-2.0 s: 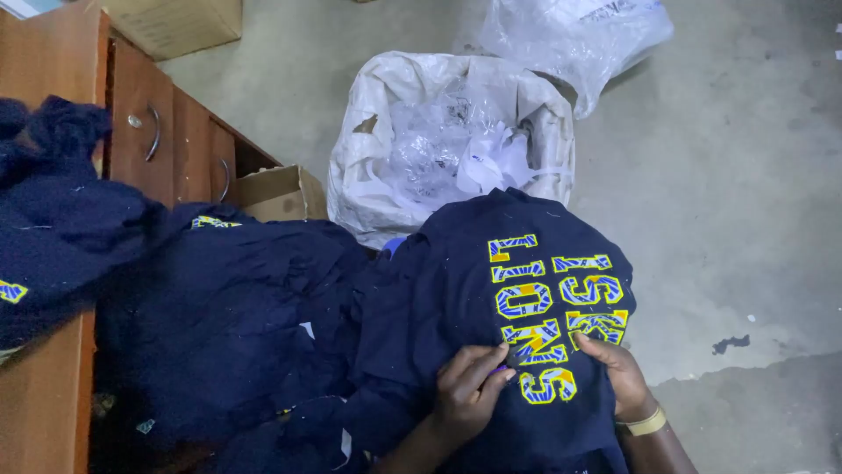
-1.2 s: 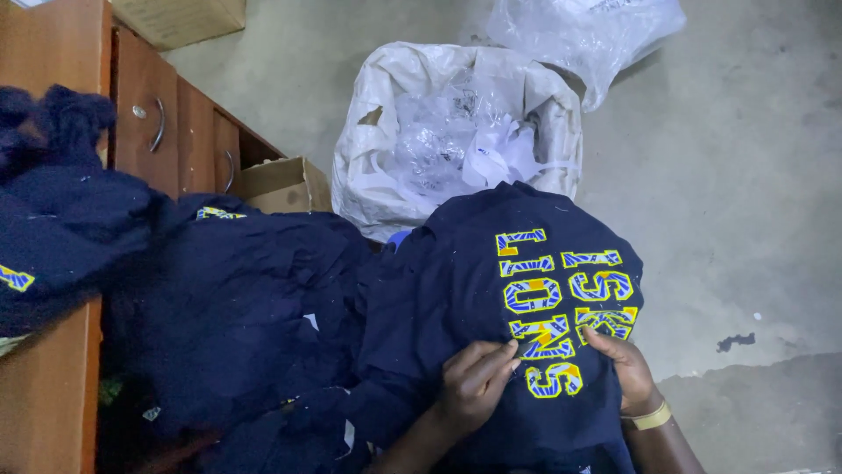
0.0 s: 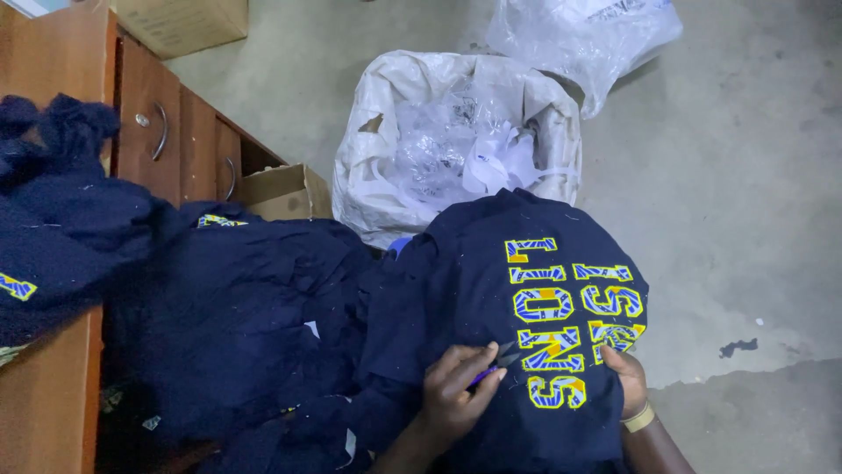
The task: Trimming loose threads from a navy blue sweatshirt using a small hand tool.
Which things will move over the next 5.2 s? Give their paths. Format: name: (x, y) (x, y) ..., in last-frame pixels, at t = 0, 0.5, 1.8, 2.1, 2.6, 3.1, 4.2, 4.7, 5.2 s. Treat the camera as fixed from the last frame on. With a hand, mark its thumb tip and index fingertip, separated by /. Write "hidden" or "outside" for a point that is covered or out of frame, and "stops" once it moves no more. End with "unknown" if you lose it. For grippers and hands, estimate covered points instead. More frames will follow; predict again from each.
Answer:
purple thread snips: (495, 365) (497, 364) (495, 365) (497, 364) (499, 360) (517, 364) (522, 356) (525, 364) (518, 372)
left hand: (500, 369)/(494, 348) (504, 367)/(499, 345) (501, 363)/(499, 350) (505, 365)/(499, 347) (501, 364)/(499, 350) (524, 367)/(518, 347) (516, 364)/(517, 351) (525, 371)/(527, 356) (526, 375)/(526, 355)
right hand: (607, 347)/(577, 331) (606, 348)/(573, 330) (603, 349)/(574, 330) (601, 352)/(576, 332) (598, 350)/(566, 326) (577, 352)/(561, 329) (579, 347)/(560, 328) (571, 376)/(566, 347) (582, 345)/(568, 317)

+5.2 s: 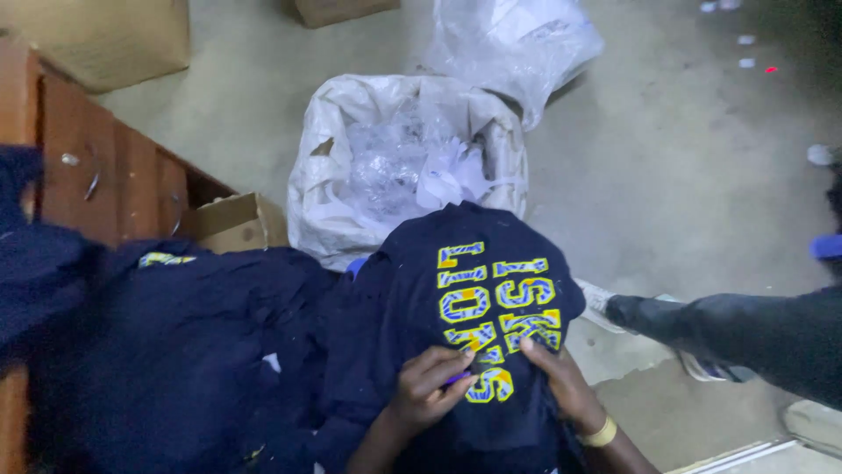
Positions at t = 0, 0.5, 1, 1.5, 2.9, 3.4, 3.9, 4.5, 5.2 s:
purple thread snips: (464, 374) (450, 373) (464, 384) (485, 366) (495, 376) (488, 361) (471, 373) (447, 362) (449, 349)
navy ISK LIONS sweatshirt: (454, 325) (458, 326) (458, 326) (457, 329) (452, 331) (452, 334) (456, 342) stops
left hand: (473, 377)/(470, 357) (466, 372)/(462, 355) (481, 385)/(476, 364) (488, 368)/(482, 353) (504, 381)/(499, 362) (493, 366)/(485, 348) (482, 372)/(468, 357) (454, 362)/(442, 348) (450, 356)/(442, 342)
right hand: (522, 341)/(510, 317) (730, 334)/(727, 398) (549, 318)/(566, 302) (525, 340)/(510, 313) (551, 302)/(517, 295) (516, 342)/(514, 310) (531, 363)/(522, 329) (546, 353)/(516, 327) (544, 353)/(520, 324)

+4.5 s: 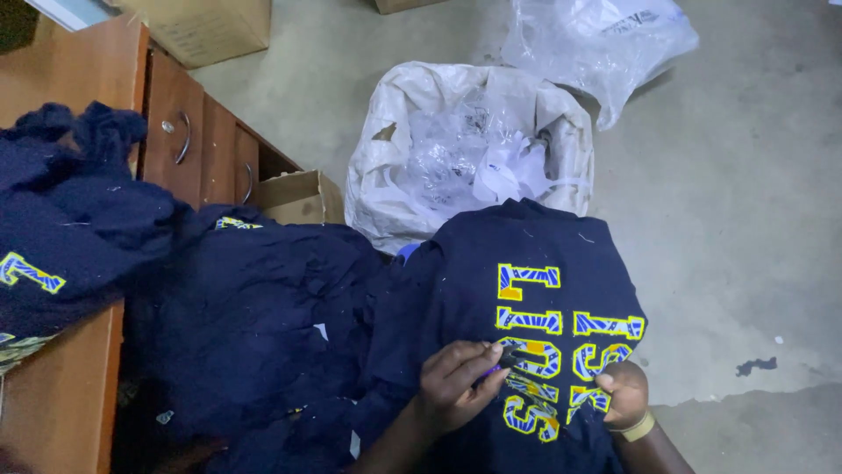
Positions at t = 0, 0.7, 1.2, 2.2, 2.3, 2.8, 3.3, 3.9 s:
left hand: (507, 364)/(498, 348) (504, 356)/(498, 341) (505, 359)/(501, 343) (503, 361)/(492, 343) (510, 364)/(499, 347) (500, 359)/(486, 345) (495, 350)/(490, 340) (508, 351)/(505, 334)
right hand: (607, 369)/(574, 337) (604, 369)/(579, 334) (604, 370)/(574, 330) (612, 347)/(582, 332) (606, 353)/(581, 331) (609, 350)/(582, 338) (614, 352)/(582, 343) (585, 313)/(556, 296)

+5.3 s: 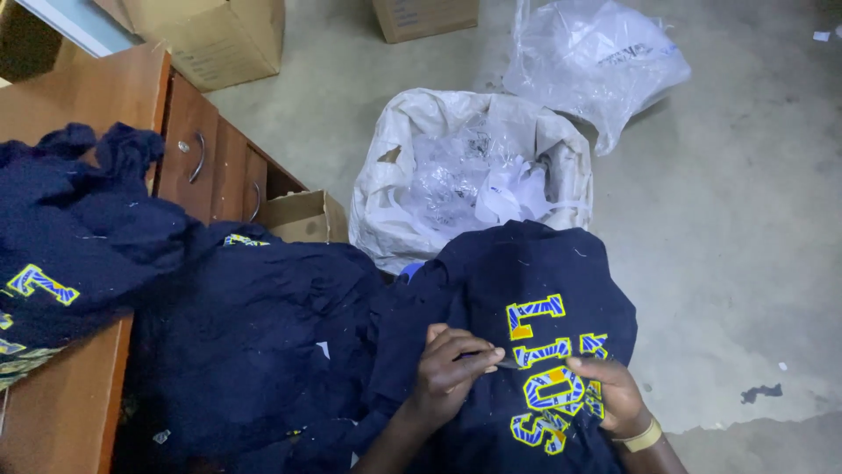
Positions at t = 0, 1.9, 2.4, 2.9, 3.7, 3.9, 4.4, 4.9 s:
purple thread snips: (504, 363) hidden (264, 376) (245, 374) (196, 370) (257, 364) (166, 469) (402, 412)
navy ISK LIONS sweatshirt: (514, 355) hidden (431, 440) stops
navy ISK LIONS sweatshirt: (250, 338) (348, 259) (278, 339) (381, 443) (377, 313) (383, 319) (393, 358) (497, 360)
left hand: (494, 357)/(502, 353) (384, 257)/(382, 255) (280, 358)/(277, 369) outside (222, 364)/(220, 341) (267, 357)/(259, 355) (630, 154)/(645, 133) (440, 402)/(428, 387)

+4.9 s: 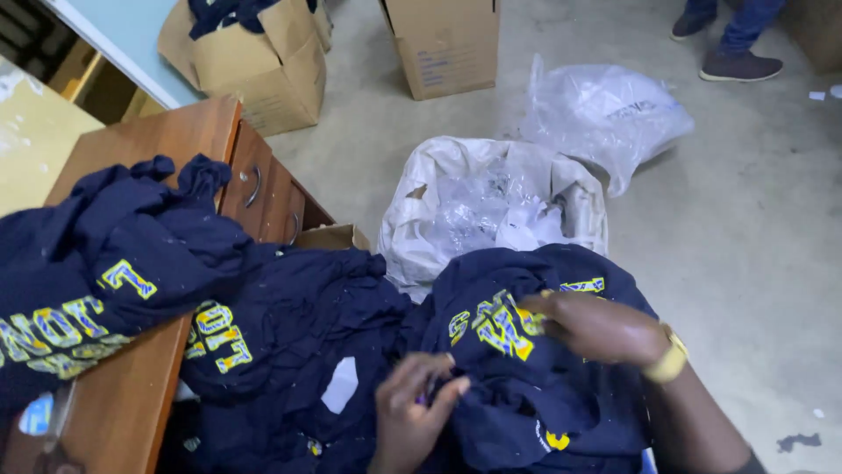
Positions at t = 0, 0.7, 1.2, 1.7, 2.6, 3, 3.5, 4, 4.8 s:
purple thread snips: (432, 387) (472, 447) (444, 361) (377, 452) (559, 430) (566, 445) (570, 450) (573, 454) (560, 425)
navy ISK LIONS sweatshirt: (513, 362) (472, 355) (525, 367) (541, 358) (511, 349) (521, 352) (522, 343) (520, 353) (507, 348)
left hand: (464, 379)/(453, 367) (486, 422)/(474, 411) (482, 370)/(480, 383) (409, 387)/(403, 396) (549, 414)/(580, 393) (571, 439)/(603, 425) (500, 350)/(518, 336) (572, 447)/(613, 449) (573, 430)/(595, 413)
right hand: (544, 326)/(513, 306) (535, 310)/(484, 303) (584, 355)/(564, 339) (646, 297)/(624, 270) (617, 387)/(607, 370) (592, 369)/(583, 336) (593, 371)/(576, 355) (607, 356)/(591, 333) (566, 364)/(550, 342)

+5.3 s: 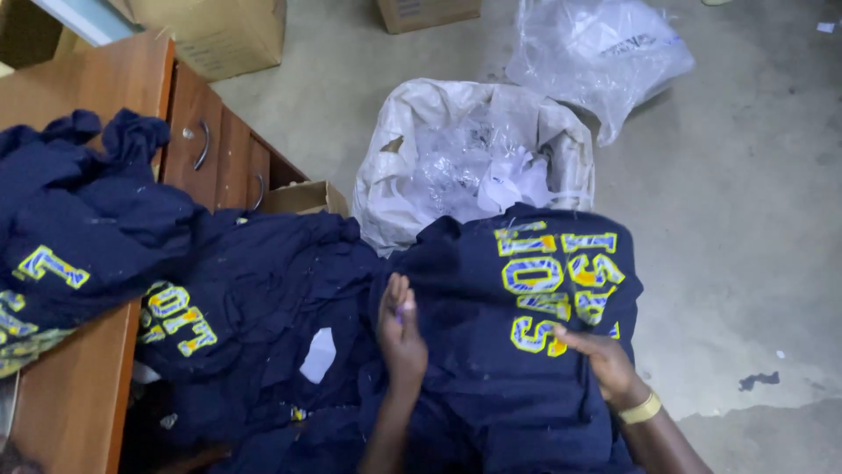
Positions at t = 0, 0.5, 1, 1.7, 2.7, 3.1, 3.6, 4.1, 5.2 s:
purple thread snips: (399, 311) (482, 330) (500, 372) (489, 368) (503, 381) (497, 381) (505, 371) (504, 367) (557, 383)
left hand: (414, 307)/(406, 281) (486, 355)/(465, 314) (509, 377)/(498, 351) (498, 371)/(489, 345) (505, 390)/(497, 358) (505, 383)/(497, 357) (502, 378)/(507, 356) (504, 368)/(511, 358) (555, 391)/(559, 366)
right hand: (565, 343)/(556, 329) (562, 358)/(544, 341) (558, 371)/(545, 353) (564, 371)/(553, 361) (569, 366)/(549, 350) (565, 371)/(546, 356) (559, 377)/(543, 353) (555, 362)/(544, 347) (571, 354)/(562, 324)

